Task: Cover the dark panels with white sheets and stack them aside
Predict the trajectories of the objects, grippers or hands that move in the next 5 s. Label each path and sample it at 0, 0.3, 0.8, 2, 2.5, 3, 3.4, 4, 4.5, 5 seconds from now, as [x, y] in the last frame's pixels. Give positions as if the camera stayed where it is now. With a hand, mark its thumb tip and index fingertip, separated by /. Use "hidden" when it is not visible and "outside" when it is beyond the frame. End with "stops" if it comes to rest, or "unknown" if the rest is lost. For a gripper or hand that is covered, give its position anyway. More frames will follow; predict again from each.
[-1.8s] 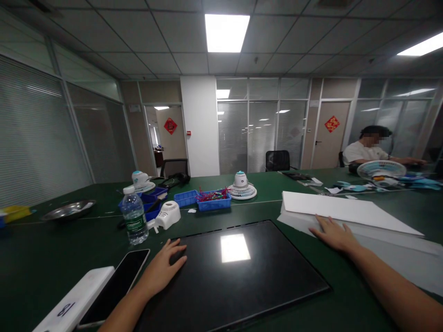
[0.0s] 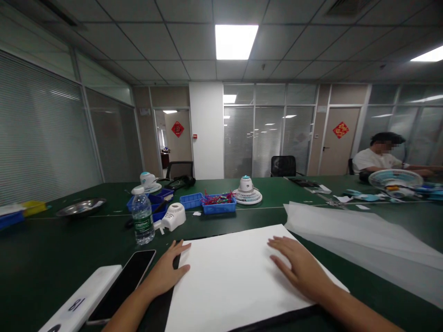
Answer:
opaque white sheet: [246, 275] [238, 276] stops
translucent white sheet: [360, 235] [360, 235] [368, 235] [284, 267] [252, 275] [237, 273] stops
translucent white sheet: hidden hidden hidden [363, 236] [363, 236] [363, 236] [369, 238] [360, 240] [361, 241] [274, 273]
left hand: [186, 266]/[189, 244] [175, 267]/[188, 244] [181, 265]/[190, 248] [188, 261]/[190, 249] [188, 262]/[189, 246] [186, 263]/[189, 246] [182, 266]/[190, 248] [188, 266]/[189, 250] [191, 264]/[189, 249] [191, 260]/[188, 247]
right hand: [275, 260]/[269, 245] [296, 244]/[299, 247] [307, 238]/[308, 230] [259, 318]/[249, 301] [265, 298]/[260, 293] [273, 326]/[253, 297] [307, 242]/[306, 225] [318, 241]/[316, 235] [319, 230]/[319, 231] [258, 322]/[258, 312]

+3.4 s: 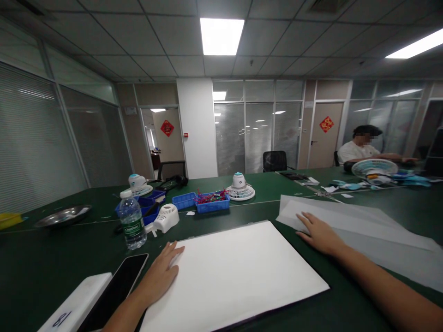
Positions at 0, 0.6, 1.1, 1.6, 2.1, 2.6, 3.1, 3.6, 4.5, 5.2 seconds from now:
translucent white sheet: [353, 225] [346, 228] [346, 229] [266, 267] [238, 272] [234, 271] [234, 271] [234, 271] hidden hidden
translucent white sheet: hidden hidden [355, 236] [355, 236] [355, 236] [360, 236] [361, 234] [293, 237] [243, 275] [240, 268]
left hand: [176, 268]/[183, 250] [182, 268]/[183, 252] [185, 266]/[183, 251] [185, 262]/[181, 249] [178, 266]/[181, 248] [179, 268]/[180, 247] [178, 268]/[179, 249] [179, 266]/[178, 249] [185, 266]/[178, 248] [181, 260]/[177, 244]
right hand: [298, 233]/[297, 217] [308, 232]/[307, 227] [309, 222]/[309, 222] [252, 316]/[252, 307] [268, 257]/[268, 259] [291, 235]/[288, 222] [305, 230]/[303, 221] [273, 253]/[263, 240] [254, 313]/[242, 300] [253, 325]/[236, 292]

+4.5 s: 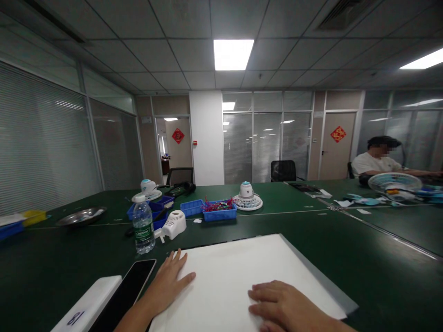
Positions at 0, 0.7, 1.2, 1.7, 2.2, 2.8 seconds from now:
black display panel: outside outside outside outside [331, 299] [242, 295]
opaque white sheet: [239, 284] [239, 284] [239, 284] [239, 284] [244, 276] [244, 261]
translucent white sheet: [260, 281] [256, 276] [250, 278] [251, 278] [246, 276] [224, 265]
left hand: [193, 275]/[186, 255] [189, 268]/[185, 251] [186, 267]/[185, 252] [186, 267]/[186, 256] [179, 256]/[185, 251] [189, 273]/[193, 259]
right hand: [263, 330]/[250, 316] outside/[245, 306] outside/[240, 305] outside/[247, 302] [277, 331]/[258, 319] [290, 293]/[273, 281]

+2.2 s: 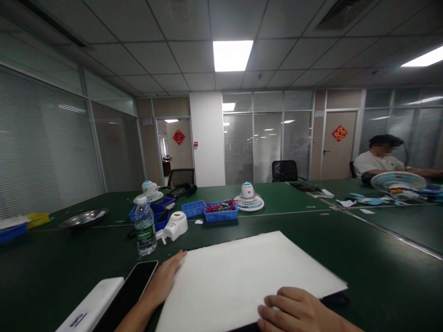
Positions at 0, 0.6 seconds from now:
black display panel: [334, 301] [243, 296]
opaque white sheet: [246, 278] [244, 262]
translucent white sheet: [246, 278] [246, 262]
left hand: [181, 257]/[187, 253] [191, 274]/[195, 260]
right hand: outside/[260, 321] [292, 294]/[275, 282]

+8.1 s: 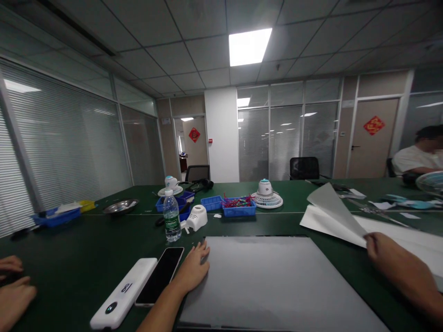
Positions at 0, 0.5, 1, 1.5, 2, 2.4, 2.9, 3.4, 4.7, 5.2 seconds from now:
opaque white sheet: [388, 242] [388, 242] [388, 242] [388, 242] [388, 242] [388, 242] [388, 242] [371, 235] [286, 274] [280, 273]
translucent white sheet: hidden [375, 233] [375, 233] [386, 240] [376, 234] [306, 269] [267, 278] [270, 280] hidden hidden
translucent white sheet: [350, 221] [303, 277] [272, 281] [268, 280] [268, 280] [268, 280] hidden hidden hidden hidden
left hand: [207, 265]/[212, 247] [210, 258]/[210, 246] [215, 258]/[212, 242] [214, 257]/[214, 247] [213, 257]/[213, 245] [214, 251]/[213, 245] [208, 259]/[212, 244] [206, 259]/[213, 245] [207, 263]/[213, 244] [214, 259]/[214, 245]
right hand: [366, 241]/[366, 242] [300, 304]/[286, 297] unknown

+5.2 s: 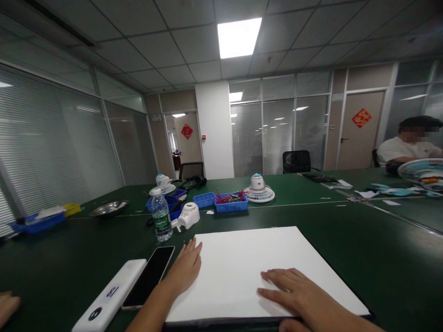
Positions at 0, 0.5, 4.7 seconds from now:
black display panel: [249, 325] [245, 314] hidden
left hand: [201, 258]/[203, 244] [200, 251]/[202, 243] [193, 250]/[198, 242]
right hand: outside/[260, 295] outside/[267, 318] unknown

